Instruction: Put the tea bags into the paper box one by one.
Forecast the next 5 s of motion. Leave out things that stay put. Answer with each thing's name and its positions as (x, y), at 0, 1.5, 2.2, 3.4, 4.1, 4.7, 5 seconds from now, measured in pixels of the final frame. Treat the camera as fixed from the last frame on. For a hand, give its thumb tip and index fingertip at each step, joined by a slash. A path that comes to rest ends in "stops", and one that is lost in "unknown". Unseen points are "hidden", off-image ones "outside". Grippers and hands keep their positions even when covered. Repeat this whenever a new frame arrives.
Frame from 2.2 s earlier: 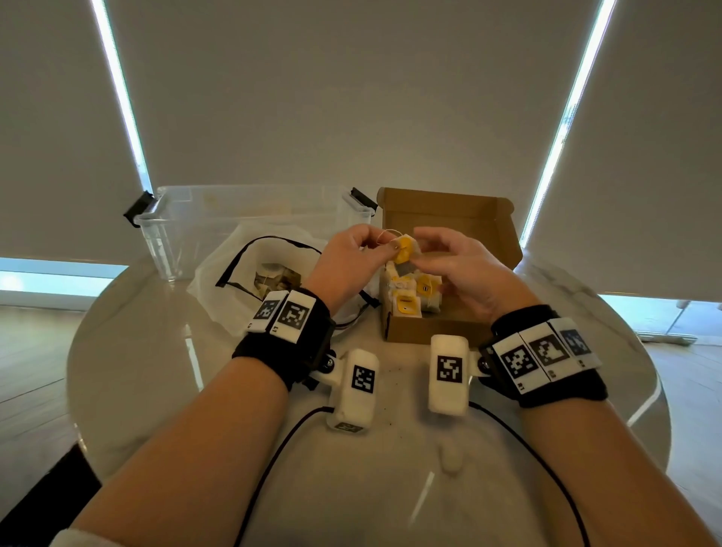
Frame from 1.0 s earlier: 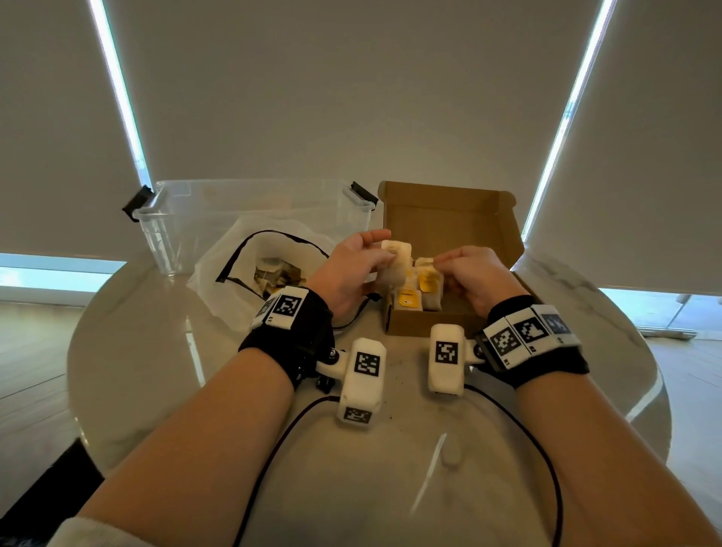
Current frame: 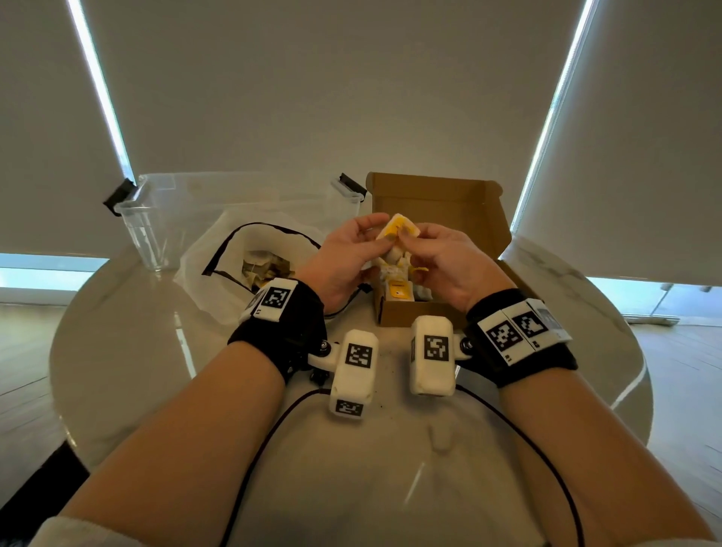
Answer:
bunch of tea bags: hidden hidden (242, 261) (442, 187) (396, 242) (380, 242) (359, 237)
left hand: (390, 239)/(389, 219) (263, 268)/(248, 257) (237, 309)/(232, 234) (391, 259)/(404, 246) (380, 212)/(409, 224) (375, 222)/(401, 230) (350, 220)/(371, 222)
right hand: (396, 231)/(390, 235) (265, 277)/(256, 272) (260, 249)/(252, 259) (446, 198)/(430, 177) (401, 241)/(399, 234) (376, 253)/(396, 234) (384, 267)/(392, 235)

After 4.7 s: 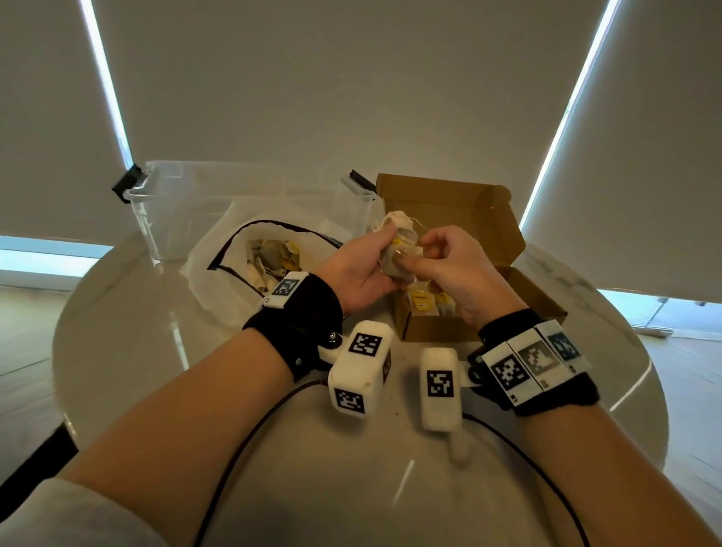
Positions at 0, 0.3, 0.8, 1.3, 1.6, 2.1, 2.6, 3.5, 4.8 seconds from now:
bunch of tea bags: (397, 244) (375, 237) (380, 257) (385, 275) (362, 242) (344, 222) (385, 270) (374, 298) (378, 240)
tea bag with yellow tag: hidden (411, 260) (431, 240) (452, 237) (473, 245) (468, 248) (421, 245) (432, 298) (430, 294)
left hand: (393, 222)/(419, 233) (367, 219)/(389, 222) (398, 225)/(395, 239) (418, 245)/(413, 256) (376, 202)/(375, 216) (352, 184)/(358, 181) (415, 236)/(409, 240) (396, 281)/(382, 282) (381, 226)/(382, 230)
right hand: (394, 255)/(415, 236) (401, 270)/(410, 237) (422, 252)/(436, 210) (449, 231)/(455, 209) (464, 235)/(470, 212) (458, 239)/(461, 228) (415, 250)/(412, 249) (437, 301)/(436, 300) (445, 240)/(438, 234)

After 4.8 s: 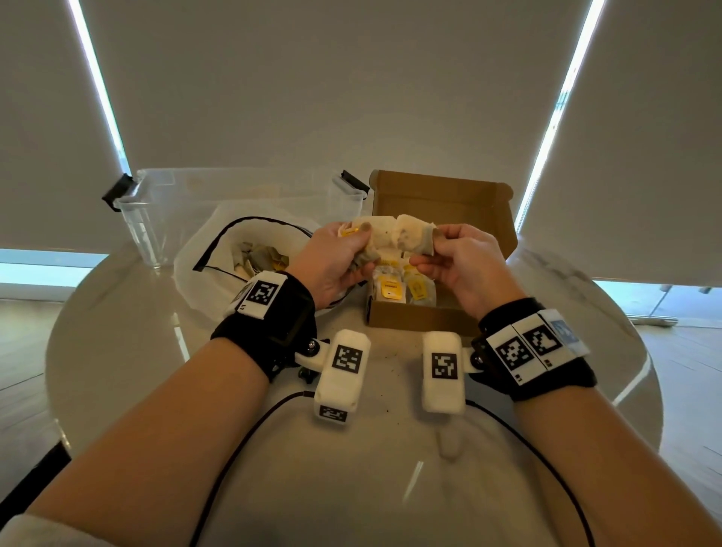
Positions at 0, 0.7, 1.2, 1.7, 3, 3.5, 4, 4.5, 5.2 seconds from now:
bunch of tea bags: (367, 239) (382, 265) (386, 270) (369, 279) (391, 274) (381, 263) (368, 274) (371, 274) (379, 274)
tea bag with yellow tag: (413, 235) (407, 240) (420, 243) (422, 290) (423, 293) hidden hidden hidden hidden
tea bag with yellow tag: hidden hidden hidden hidden (421, 253) (415, 259) (428, 293) stops
left hand: (369, 225)/(370, 229) (397, 225)/(397, 248) (399, 251)/(397, 251) (381, 270)/(377, 265) (406, 240)/(406, 253) (412, 276)/(405, 265) (391, 287)/(385, 272) (392, 238)/(382, 250) (394, 215)/(413, 249)
right hand: (433, 236)/(426, 231) (410, 249)/(410, 226) (420, 244)/(418, 238) (426, 292)/(425, 290) (425, 251)/(414, 245) (403, 269)/(401, 255) (424, 305)/(420, 294) (415, 294)/(418, 287) (389, 265)/(391, 254)

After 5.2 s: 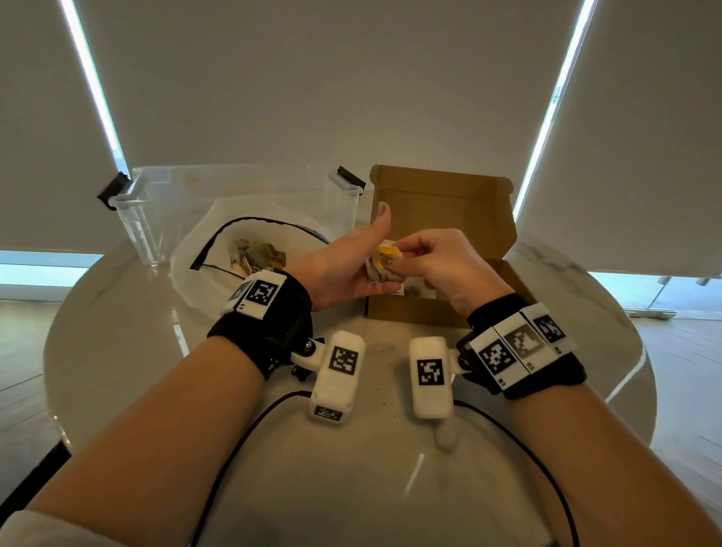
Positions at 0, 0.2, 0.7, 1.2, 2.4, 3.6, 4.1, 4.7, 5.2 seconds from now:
bunch of tea bags: (376, 268) (367, 246) hidden hidden hidden hidden hidden hidden hidden
tea bag with yellow tag: (388, 256) (406, 242) (454, 264) (428, 281) (420, 287) stops
tea bag with yellow tag: hidden hidden (397, 243) (425, 255) (376, 217) (403, 229) (450, 248) (461, 241) (448, 265)
left hand: (389, 209)/(409, 243) (392, 241)/(403, 237) (413, 268)/(404, 250) (434, 284)/(418, 266) (374, 202)/(401, 206) (406, 216)/(416, 203) (424, 295)/(430, 263) (423, 291)/(421, 260) (411, 261)/(418, 252)
right hand: (385, 259)/(387, 248) (398, 243)/(405, 237) (451, 261)/(454, 253) (427, 288)/(425, 280) (406, 272)/(408, 242) (403, 241)/(399, 226) (447, 249)/(450, 244) (459, 245)/(464, 240) (455, 261)/(457, 260)

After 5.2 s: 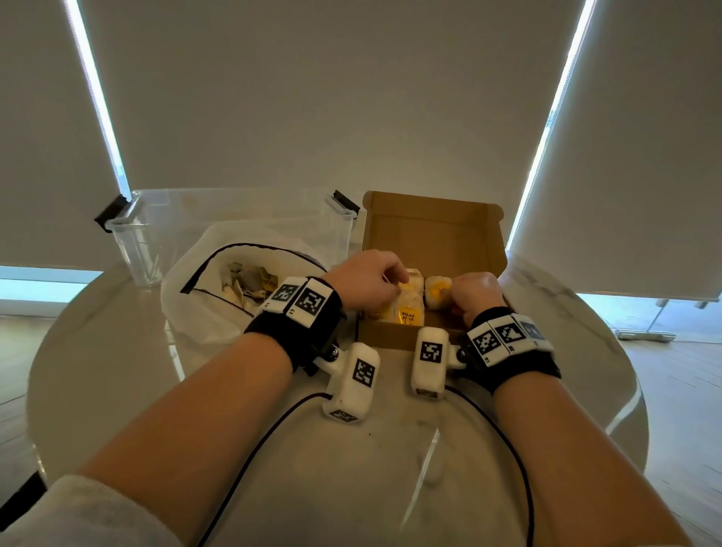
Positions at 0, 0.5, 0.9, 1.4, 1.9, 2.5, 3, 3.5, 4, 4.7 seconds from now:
tea bag with yellow tag: (438, 291) (435, 289) (391, 282) (391, 282) (391, 282) hidden hidden hidden hidden hidden
bunch of tea bags: hidden hidden hidden hidden (237, 291) (265, 242) (309, 171) (363, 224) (371, 255) (367, 254)
left hand: (401, 287)/(408, 277) (370, 277)/(378, 258) (221, 253)/(253, 249) (220, 319)/(227, 241) (206, 318)/(219, 241) (227, 306)/(230, 240) (259, 199)/(260, 183) (362, 199)/(369, 196) (355, 220)/(386, 235) (372, 231)/(390, 242)
right hand: (446, 287)/(449, 285) (444, 271)/(443, 271) (394, 246)/(389, 231) (222, 309)/(214, 290) (242, 302)/(247, 289) (276, 222)/(275, 217) (320, 159)/(321, 154) (367, 224)/(360, 222) (386, 242)/(387, 241) (368, 268)/(380, 237)

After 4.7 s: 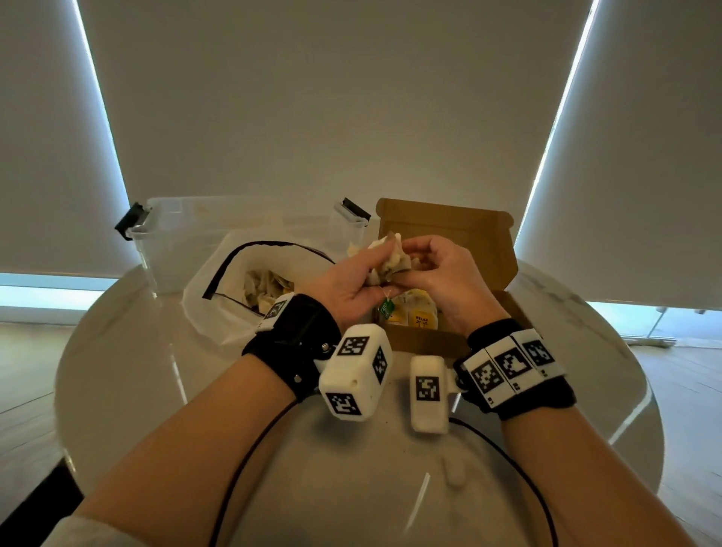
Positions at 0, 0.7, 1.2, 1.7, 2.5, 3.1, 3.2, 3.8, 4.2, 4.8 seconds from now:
bunch of tea bags: (386, 261) (374, 289) (356, 314) (362, 283) (363, 273) (379, 282) (380, 286) (383, 288) (383, 276) (367, 283)
white tea bag: hidden (429, 258) (440, 303) (435, 298) (437, 311) (437, 311) (437, 311) hidden hidden hidden
tea bag with yellow tag: hidden hidden hidden hidden (411, 263) (406, 257) (408, 255) (435, 295) stops
left hand: (391, 238)/(407, 248) (396, 262)/(380, 262) (373, 300)/(369, 296) (369, 246)/(370, 263) (370, 255)/(372, 256) (404, 254)/(399, 258) (404, 255)/(399, 258) (385, 243)/(388, 267) (374, 231)/(387, 258) (376, 255)/(379, 259)
right hand: (388, 274)/(398, 243) (425, 272)/(427, 239) (440, 301)/(447, 298) (442, 290)/(444, 288) (416, 256)/(413, 251) (413, 240)/(396, 251) (408, 255)/(405, 256) (445, 300)/(443, 296) (445, 277)/(440, 267) (426, 254)/(424, 248)

